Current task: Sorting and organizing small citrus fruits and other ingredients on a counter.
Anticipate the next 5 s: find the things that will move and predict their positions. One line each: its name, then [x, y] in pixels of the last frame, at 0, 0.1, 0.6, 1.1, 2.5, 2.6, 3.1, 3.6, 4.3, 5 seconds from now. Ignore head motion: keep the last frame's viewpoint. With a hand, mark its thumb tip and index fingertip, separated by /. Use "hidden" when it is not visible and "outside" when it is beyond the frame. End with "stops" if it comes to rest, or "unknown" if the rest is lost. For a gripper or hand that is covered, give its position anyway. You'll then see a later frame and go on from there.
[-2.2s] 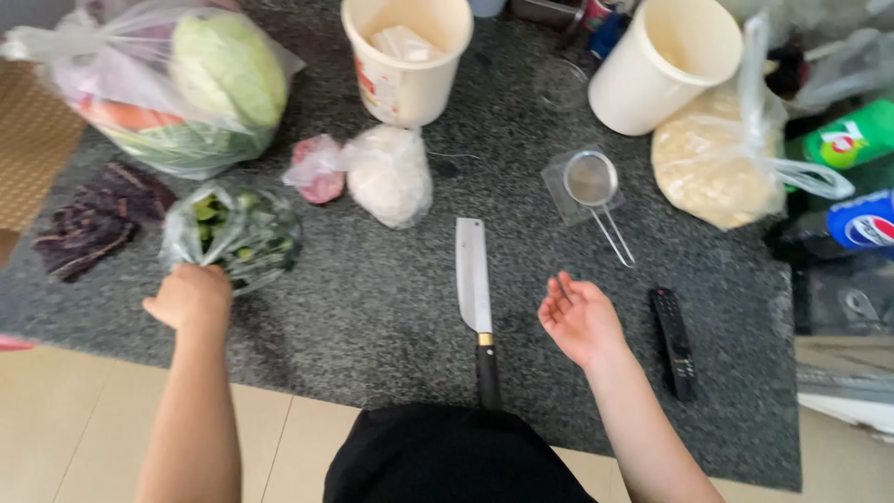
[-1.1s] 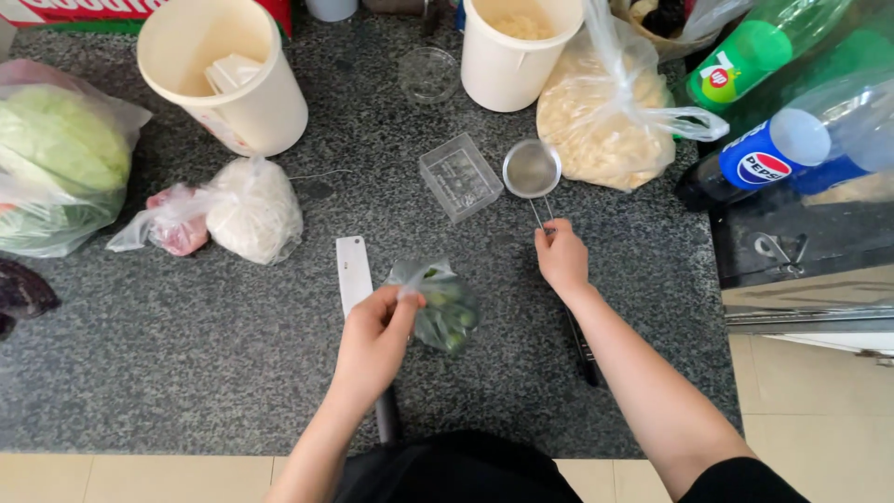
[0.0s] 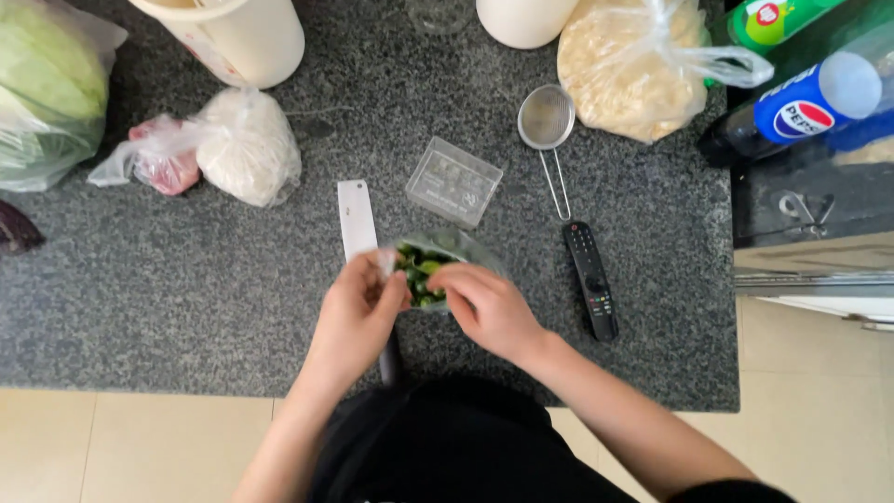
clear plastic bag of small limes: [440, 271] [425, 272] [429, 274] [420, 271] stops
sprig of limes with leaves: hidden hidden hidden [420, 269] [184, 434] [106, 492] outside outside outside [156, 487]
orange plastic tool basket: hidden hidden hidden hidden hidden [247, 452] [284, 363] [298, 373] [296, 416] [293, 395]
left hand: [402, 278]/[405, 264] [394, 279]/[358, 248] [373, 295]/[369, 244] [396, 269]/[399, 265] [139, 471]/[161, 461] outside outside outside outside outside
right hand: [452, 293]/[440, 284] [451, 279]/[440, 268] [454, 326]/[450, 239] [434, 280]/[436, 265] [304, 420]/[292, 419] [302, 430]/[293, 429] [298, 393]/[300, 363] [315, 423]/[316, 410] outside/[311, 501] [285, 427]/[285, 413]

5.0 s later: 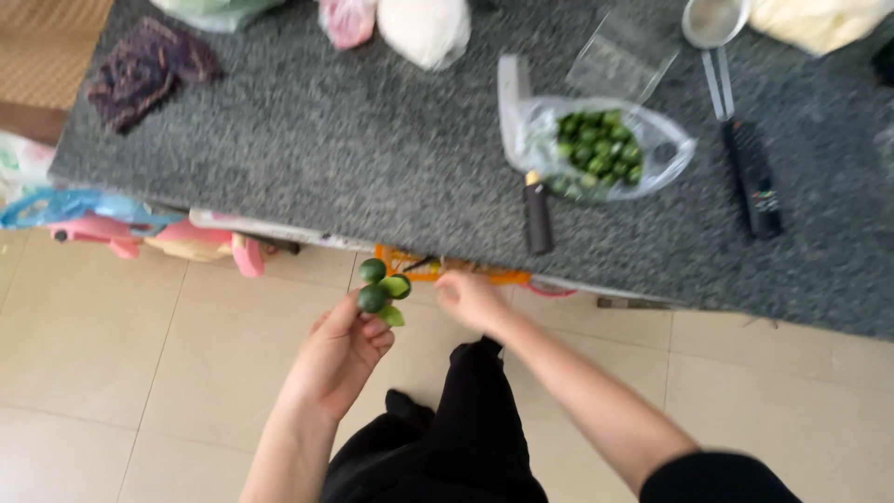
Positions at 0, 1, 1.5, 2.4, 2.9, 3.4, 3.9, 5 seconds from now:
sprig of limes with leaves: [381, 289] [645, 82] [638, 72] [638, 72] hidden hidden hidden hidden
handful of small green limes: hidden hidden [611, 141] [617, 124] [640, 64] [631, 56] stops
left hand: [353, 290]/[368, 297] [648, 64]/[650, 55] [597, 180]/[598, 123] [623, 149]/[611, 107] [618, 84]/[627, 36] [596, 113]/[605, 90] [579, 179]/[585, 149] [570, 194]/[564, 134]
right hand: [441, 296]/[439, 285] [659, 166]/[658, 151] [633, 160]/[632, 106] [615, 148]/[612, 112] [637, 88]/[651, 43] [645, 138]/[637, 121] [609, 214]/[602, 146] [585, 191]/[599, 130]

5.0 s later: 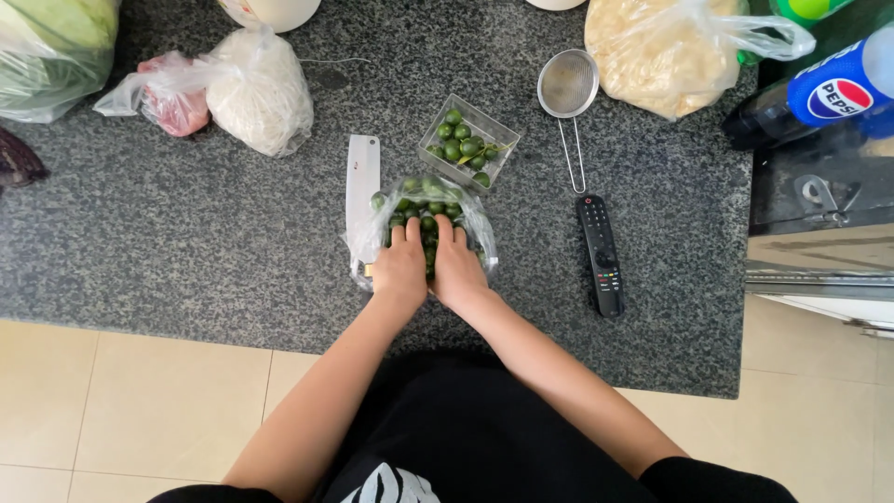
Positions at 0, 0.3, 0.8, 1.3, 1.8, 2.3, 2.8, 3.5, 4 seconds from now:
clear plastic bag of small limes: [426, 231] [426, 231] [426, 231] [426, 231] [426, 231] [426, 231] [437, 224] [442, 217] [446, 218]
handful of small green limes: [427, 240] [426, 243] [431, 247] [451, 217] [478, 138] [470, 145] [470, 145] [470, 145] hidden
left hand: [421, 280]/[410, 220] [429, 275]/[412, 227] [428, 283]/[422, 226] [437, 244]/[438, 192] [467, 157]/[478, 104] [432, 240]/[439, 237] [395, 250]/[391, 208] [399, 225]/[409, 179] [447, 227]/[443, 184]
right hand: [428, 283]/[441, 217] [429, 272]/[440, 215] [435, 274]/[442, 220] [441, 250]/[448, 190] [471, 163]/[480, 114] [461, 235]/[458, 229] [488, 258]/[486, 218] [477, 241]/[475, 217] [505, 164]/[512, 136]

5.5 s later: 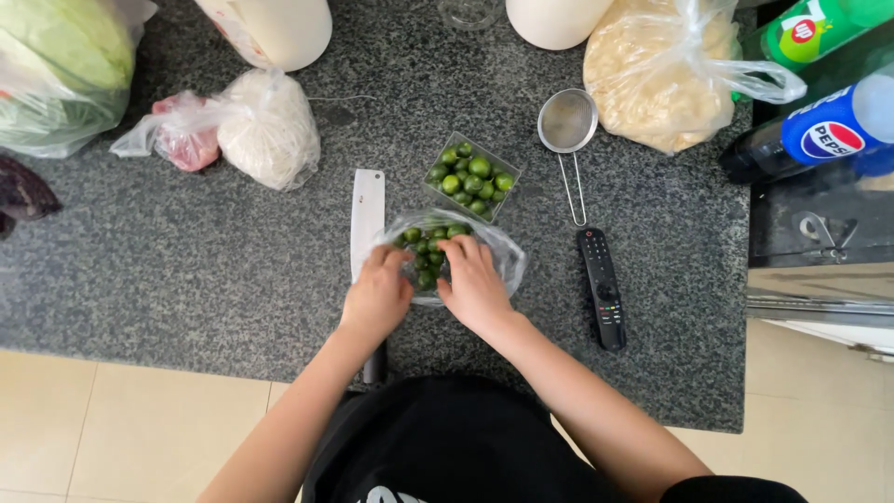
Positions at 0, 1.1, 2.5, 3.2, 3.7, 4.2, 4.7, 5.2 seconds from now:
left hand: [401, 283]/[407, 256] [432, 325]/[405, 230] [437, 311]/[419, 234] [423, 304]/[426, 258] [435, 295]/[435, 267] [426, 210]/[419, 238] [465, 167]/[482, 151] [447, 199]/[457, 182]
right hand: [445, 286]/[442, 244] [420, 255]/[414, 222] [483, 217]/[504, 163] [475, 189]/[491, 164] [469, 153]/[469, 144] [452, 277]/[443, 277] [443, 295]/[424, 273] [434, 291]/[443, 266]

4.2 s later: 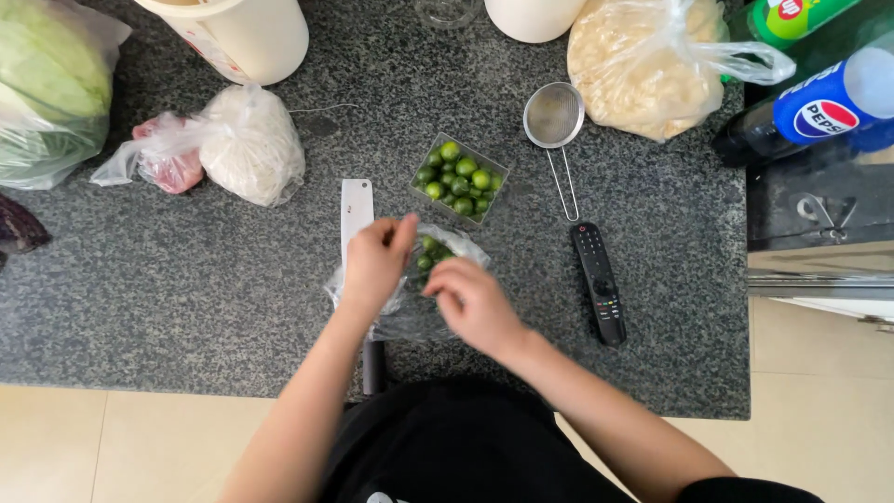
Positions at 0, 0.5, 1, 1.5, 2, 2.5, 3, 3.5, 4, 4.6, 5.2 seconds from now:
small green lime: hidden hidden hidden hidden hidden hidden hidden hidden hidden [399, 267] [396, 224]
left hand: [413, 220]/[408, 248] [451, 172]/[466, 156] [432, 208]/[442, 191] [423, 292]/[423, 262] [428, 272]/[436, 234] [438, 276]/[446, 230] [444, 273]/[443, 227] [449, 271]/[448, 228] [435, 276]/[441, 247] [404, 248]/[406, 245] [399, 198]/[403, 193]
right hand: [443, 288]/[434, 288] [438, 303]/[416, 282] [427, 301]/[434, 275] [485, 172]/[492, 153] [480, 159]/[471, 146] [474, 157]/[465, 143] [485, 164]/[481, 156] [499, 168]/[489, 150] [464, 183]/[469, 160] [444, 289]/[446, 296] [421, 322]/[430, 296]

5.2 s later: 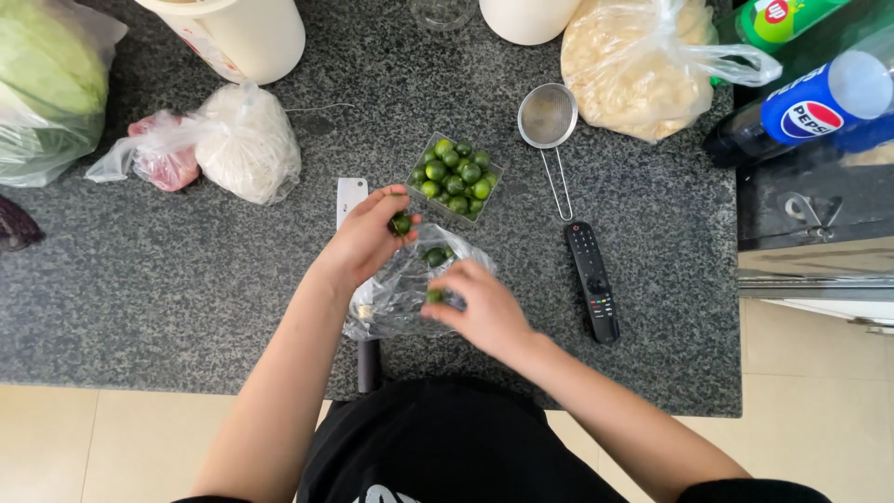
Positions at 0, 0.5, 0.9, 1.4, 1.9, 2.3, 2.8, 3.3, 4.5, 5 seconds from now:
small green lime: [400, 224] [390, 208] [423, 228] [400, 167] hidden hidden hidden hidden hidden hidden
pair of dark green limes: [439, 256] [439, 256] [439, 256] [439, 256] [439, 256] [439, 256] [439, 256] [439, 256] [447, 263] [445, 150]
left hand: [403, 198]/[406, 193] [406, 194]/[412, 202] [409, 196]/[436, 236] [416, 165]/[404, 152] [432, 157]/[434, 150] [434, 151]/[428, 153] [412, 148]/[406, 133] [451, 140]/[451, 126] [384, 293]/[381, 268] [379, 298]/[378, 272]
right hand: [424, 321]/[433, 295] [442, 180]/[451, 156] [436, 236]/[434, 203] [501, 197]/[515, 173] [499, 182]/[504, 161] [503, 167]/[496, 159] [525, 160]/[516, 162] [511, 163]/[513, 155] [441, 279]/[438, 259] [439, 165]/[435, 140]

